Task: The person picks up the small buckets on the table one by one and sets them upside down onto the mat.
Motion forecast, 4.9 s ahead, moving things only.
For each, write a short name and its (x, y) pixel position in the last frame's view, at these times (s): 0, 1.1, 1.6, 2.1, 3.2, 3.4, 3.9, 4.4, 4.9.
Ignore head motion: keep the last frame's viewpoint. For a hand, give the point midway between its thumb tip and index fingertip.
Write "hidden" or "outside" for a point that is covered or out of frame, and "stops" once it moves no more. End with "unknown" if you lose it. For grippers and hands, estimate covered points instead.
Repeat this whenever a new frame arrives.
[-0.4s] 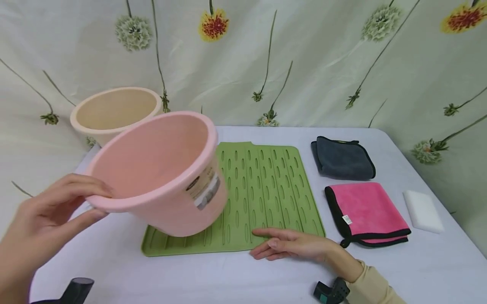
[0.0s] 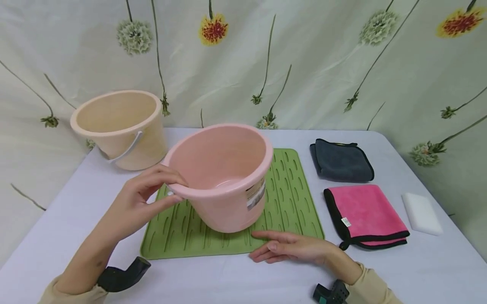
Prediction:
pink plastic bucket: (223, 178) (259, 158) (278, 183) (280, 163) (277, 136) (265, 139) (269, 149) (274, 144) (274, 146)
left hand: (174, 192) (196, 170) (206, 175) (215, 156) (233, 152) (217, 148) (228, 139) (240, 128) (237, 138)
right hand: (250, 239) (296, 187) unknown

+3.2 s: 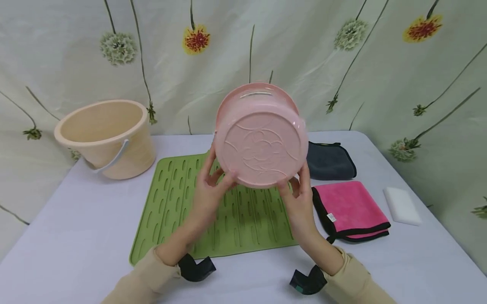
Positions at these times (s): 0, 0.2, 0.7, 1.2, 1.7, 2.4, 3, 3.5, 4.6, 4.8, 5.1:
pink plastic bucket: (260, 138) (249, 141) (252, 152) (257, 146) stops
beige plastic bucket: (108, 139) (108, 139) (108, 139) (108, 139) (108, 139) (108, 139) (108, 139) (108, 139) (99, 141) (93, 141) (90, 141)
left hand: (218, 154) (202, 151) (214, 143) (225, 132) (222, 141) (153, 141) (77, 119) (90, 135) (114, 138) (105, 140) (93, 138)
right hand: (278, 165) (278, 163) (265, 147) (266, 133) (266, 139) (244, 193) (243, 198) stops

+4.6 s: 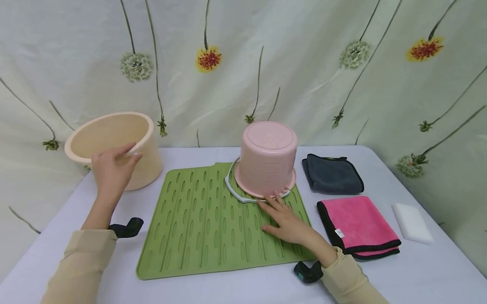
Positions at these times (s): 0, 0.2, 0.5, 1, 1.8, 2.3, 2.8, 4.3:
beige plastic bucket: (118, 151) (113, 151) (111, 151) (136, 137) (166, 146) (217, 201) (210, 222) (200, 178)
left hand: (129, 148) (121, 150) (110, 148) (114, 141) (94, 155) (142, 189) (125, 204) (158, 207)

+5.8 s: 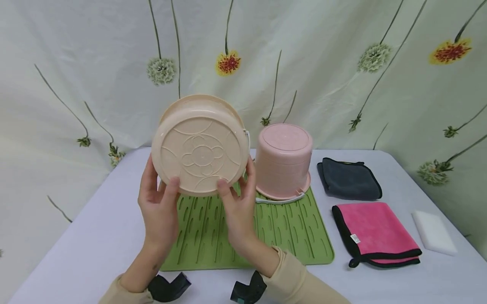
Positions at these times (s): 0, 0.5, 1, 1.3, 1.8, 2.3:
beige plastic bucket: (201, 146) (196, 153) (201, 163) (206, 164) (206, 163) hidden
left hand: (157, 163) (159, 160) (164, 158) (168, 153) (169, 148) unknown
right hand: (223, 165) (211, 169) (209, 173) (210, 178) (210, 185) unknown

